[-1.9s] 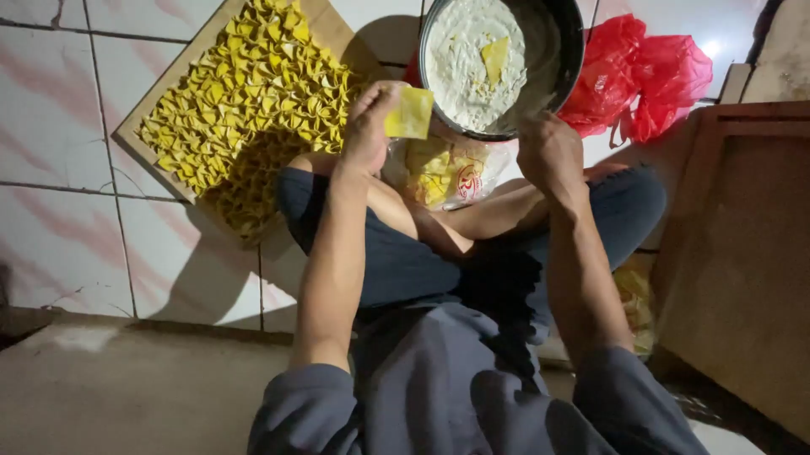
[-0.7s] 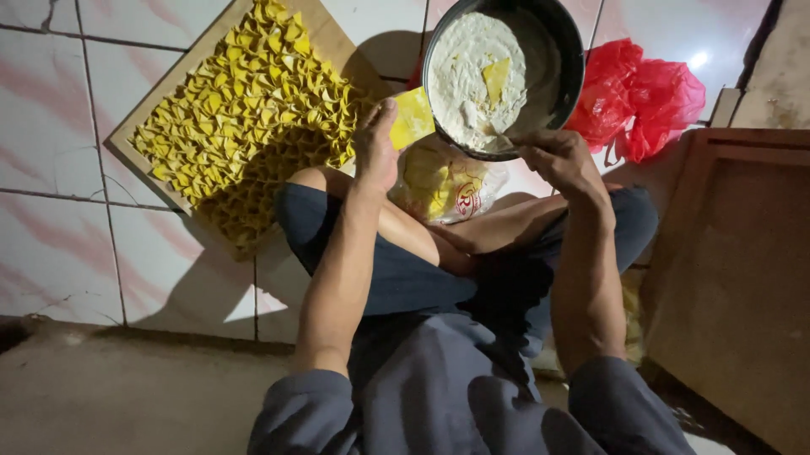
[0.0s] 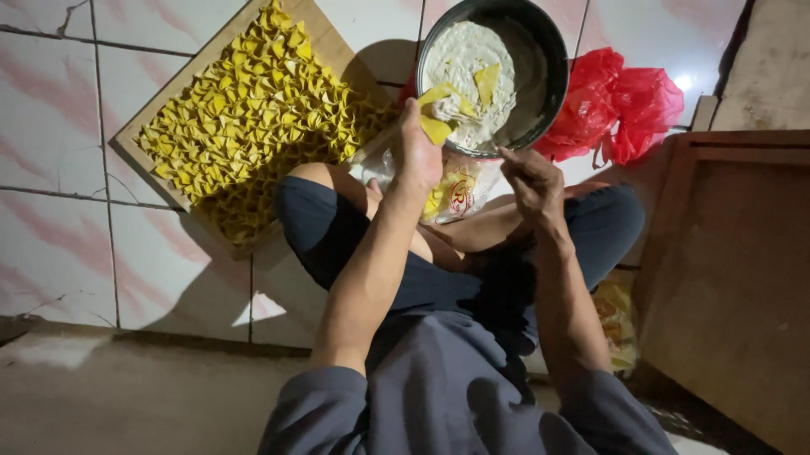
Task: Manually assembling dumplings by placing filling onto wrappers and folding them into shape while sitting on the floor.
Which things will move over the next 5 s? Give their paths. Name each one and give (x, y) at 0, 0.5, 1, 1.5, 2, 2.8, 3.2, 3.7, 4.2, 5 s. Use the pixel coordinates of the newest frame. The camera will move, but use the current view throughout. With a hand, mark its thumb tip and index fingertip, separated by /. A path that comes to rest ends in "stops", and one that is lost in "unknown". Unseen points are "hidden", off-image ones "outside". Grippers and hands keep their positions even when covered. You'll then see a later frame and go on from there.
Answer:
metal fork: (487, 139) (492, 125) (498, 118) (538, 105) (543, 116) (545, 114) (542, 113) (547, 125) (517, 104) (504, 124)
yellow dumpling wrapper: (438, 112) (447, 117) (447, 122) (474, 149) (488, 146) (487, 156) (486, 159) (485, 160) (476, 158) (473, 147)
left hand: (408, 93)/(421, 92) (424, 96)/(434, 98) (424, 96)/(438, 103) (465, 130)/(474, 138) (480, 153)/(476, 146) (485, 159)/(490, 157) (480, 165)/(487, 161) (480, 163)/(484, 159) (470, 162)/(473, 158) (462, 162)/(457, 142)
right hand: (501, 165)/(499, 153) (508, 166)/(505, 148) (509, 155)/(506, 143) (495, 146)/(498, 141) (503, 144)/(514, 153) (493, 156)/(511, 140) (491, 159)/(512, 137) (490, 161)/(511, 137) (477, 158)/(499, 131) (488, 149)/(490, 156)

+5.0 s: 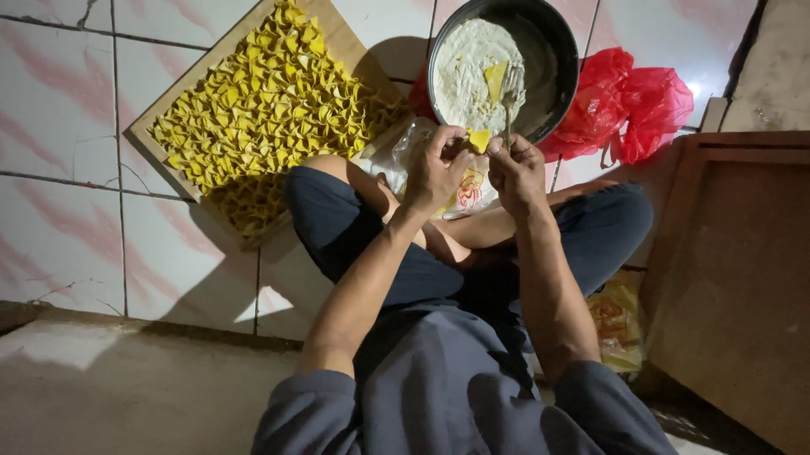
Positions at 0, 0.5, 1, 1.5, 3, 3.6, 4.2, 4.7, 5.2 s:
metal fork: (509, 118) (506, 109) (519, 99) (521, 94) (535, 98) (551, 109) (544, 110) (520, 119) (484, 128)
yellow dumpling wrapper: (478, 140) (477, 141) (444, 115) (390, 84) hidden hidden hidden hidden hidden
yellow dumpling wrapper: hidden hidden hidden hidden hidden hidden hidden (438, 146) (422, 127)
left hand: (467, 154)/(463, 135) (471, 151)/(481, 135) (440, 129)/(448, 125) (370, 84)/(384, 92) (429, 153)/(423, 154) (431, 186)/(426, 180) (439, 152)/(435, 153) (417, 122)/(429, 120) (405, 101)/(417, 102)
right hand: (493, 143)/(495, 150) (490, 143)/(493, 148) (501, 136)/(504, 141) (503, 128)/(498, 137) (517, 133)/(517, 133) (531, 145)/(531, 146) (527, 145)/(527, 146) (526, 135)/(515, 118) (509, 145)/(499, 139)

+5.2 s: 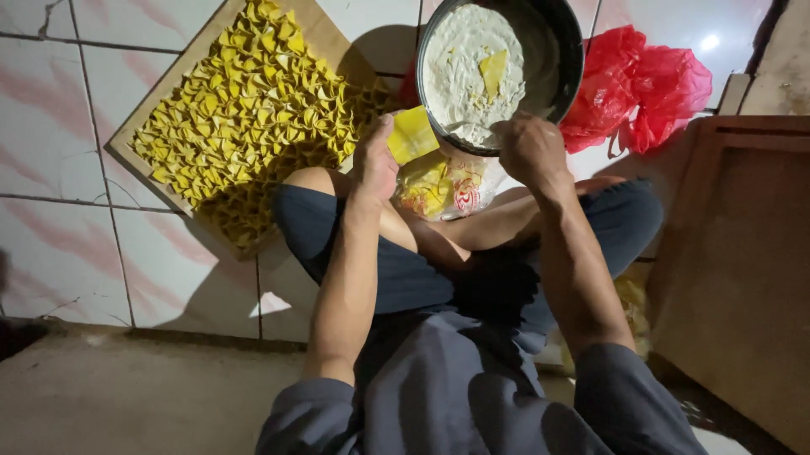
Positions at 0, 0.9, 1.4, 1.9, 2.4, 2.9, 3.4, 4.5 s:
metal fork: (478, 126) (472, 122) (478, 123) (495, 162) (522, 138) (564, 126) (563, 139) (547, 120)
yellow dumpling wrapper: (410, 135) (429, 110) (439, 106) (434, 121) (466, 160) (488, 162) (492, 176) (483, 178)
left hand: (388, 111)/(403, 107) (401, 96)/(416, 94) (399, 98)/(413, 87) (398, 109)/(410, 99) (449, 138)/(453, 137) (484, 191)/(476, 166) (486, 185)/(488, 182) (484, 189)/(483, 177)
right hand: (506, 144)/(495, 137) (500, 158)/(490, 137) (504, 170)/(501, 149) (517, 179)/(506, 171) (482, 169)/(490, 154) (511, 158)/(523, 159) (499, 175)/(513, 161) (491, 180)/(517, 139)

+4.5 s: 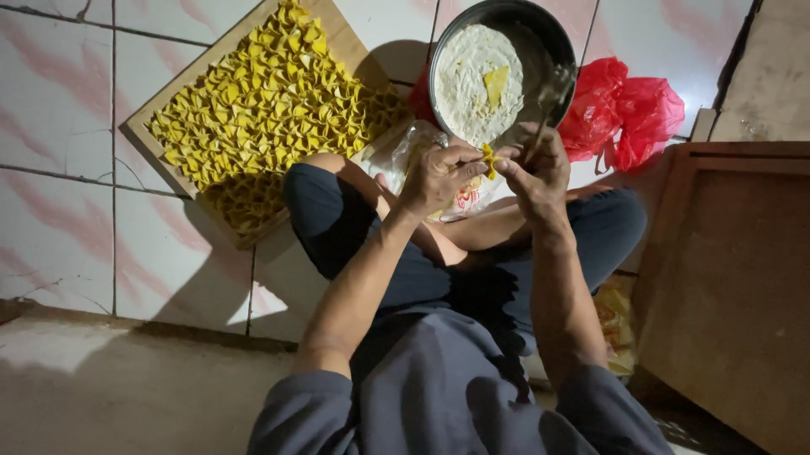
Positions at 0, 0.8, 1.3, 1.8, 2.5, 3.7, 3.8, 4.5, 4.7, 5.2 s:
metal fork: (548, 110) (539, 87) (529, 108) (521, 107) (524, 109) (529, 114) (528, 112) stops
yellow dumpling wrapper: (489, 161) (472, 150) (434, 124) (379, 55) hidden hidden hidden hidden hidden hidden
left hand: (490, 169)/(489, 158) (469, 159)/(474, 124) (441, 128)/(434, 116) (372, 50)/(378, 46) (365, 86)/(375, 90) (426, 195)/(427, 196) (431, 178)/(430, 178) (431, 173)/(429, 177) (440, 173)/(435, 175) (427, 168)/(424, 173)
right hand: (495, 163)/(521, 127) (503, 133)/(517, 120) (513, 141)/(518, 136) (512, 137)/(514, 133) (512, 138)/(514, 133) (518, 142)/(522, 147) stops

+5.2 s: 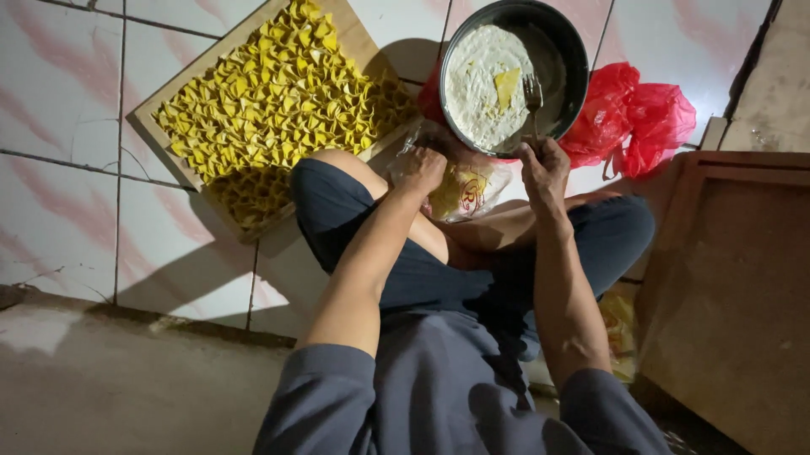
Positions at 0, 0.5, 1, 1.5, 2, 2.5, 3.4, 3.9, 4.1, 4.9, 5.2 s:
metal fork: (534, 111) (534, 113) (534, 114) (529, 115) (512, 128) (505, 134) (531, 127) (486, 145) (499, 121) (483, 130) (485, 138)
yellow dumpling wrapper: hidden hidden hidden (448, 179) (467, 162) (476, 159) (447, 173) (406, 150) (408, 138) (412, 114) (413, 114)
yellow dumpling wrapper: hidden hidden hidden hidden hidden hidden (481, 182) (439, 188) hidden hidden hidden
left hand: (433, 168)/(429, 173) (428, 160)/(424, 153) (433, 169)/(429, 174) (454, 166)/(447, 164) (446, 157)/(445, 145) (477, 176)/(473, 164) (431, 160)/(436, 162) (402, 137)/(396, 142) (402, 121)/(404, 120) (399, 93)/(403, 99) (398, 93)/(404, 100)
right hand: (523, 143)/(525, 148) (524, 144)/(525, 148) (523, 143)/(524, 150) (512, 147)/(512, 152) (490, 163)/(491, 169) (479, 169)/(482, 175) (498, 181)/(500, 185) (496, 172)/(489, 160) (514, 152)/(507, 137) (518, 155)/(508, 150) (495, 141)/(487, 137)

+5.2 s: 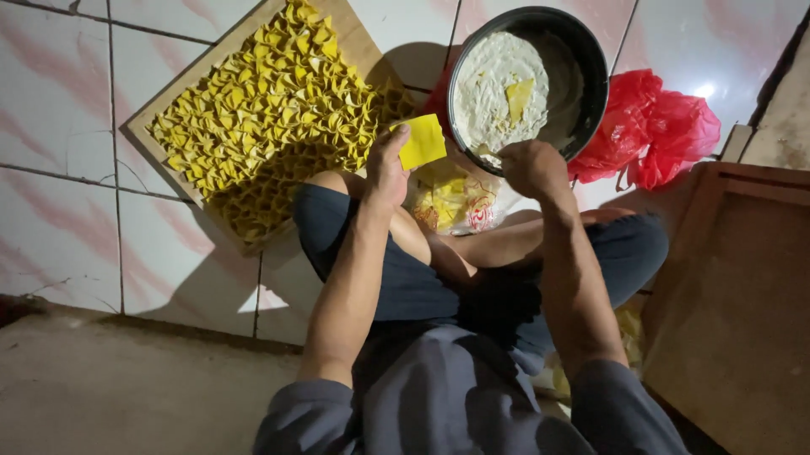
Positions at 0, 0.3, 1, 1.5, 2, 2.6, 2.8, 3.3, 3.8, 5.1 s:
metal fork: (496, 155) (506, 144) (496, 138) (500, 168) (545, 150) (556, 159) (557, 157) (580, 148) (586, 148) (563, 132)
yellow dumpling wrapper: (421, 142) (424, 138) (458, 117) (471, 137) (466, 150) (489, 181) (493, 183) (514, 178) (514, 187) (506, 188)
left hand: (407, 121)/(412, 125) (406, 121)/(413, 125) (427, 107)/(443, 98) (444, 125)/(447, 114) (450, 129)/(455, 132) (483, 161)/(486, 165) (489, 164)/(496, 164) (498, 191)/(497, 176) (508, 192)/(512, 192) (500, 192)/(502, 174)
right hand: (506, 159)/(498, 154) (525, 161)/(516, 147) (524, 186)/(521, 167) (524, 195)/(517, 178) (531, 187)/(534, 182) (507, 193)/(519, 185) (507, 184)/(516, 180) (530, 178)/(535, 168) (515, 184)/(531, 169) (514, 189)/(544, 149)

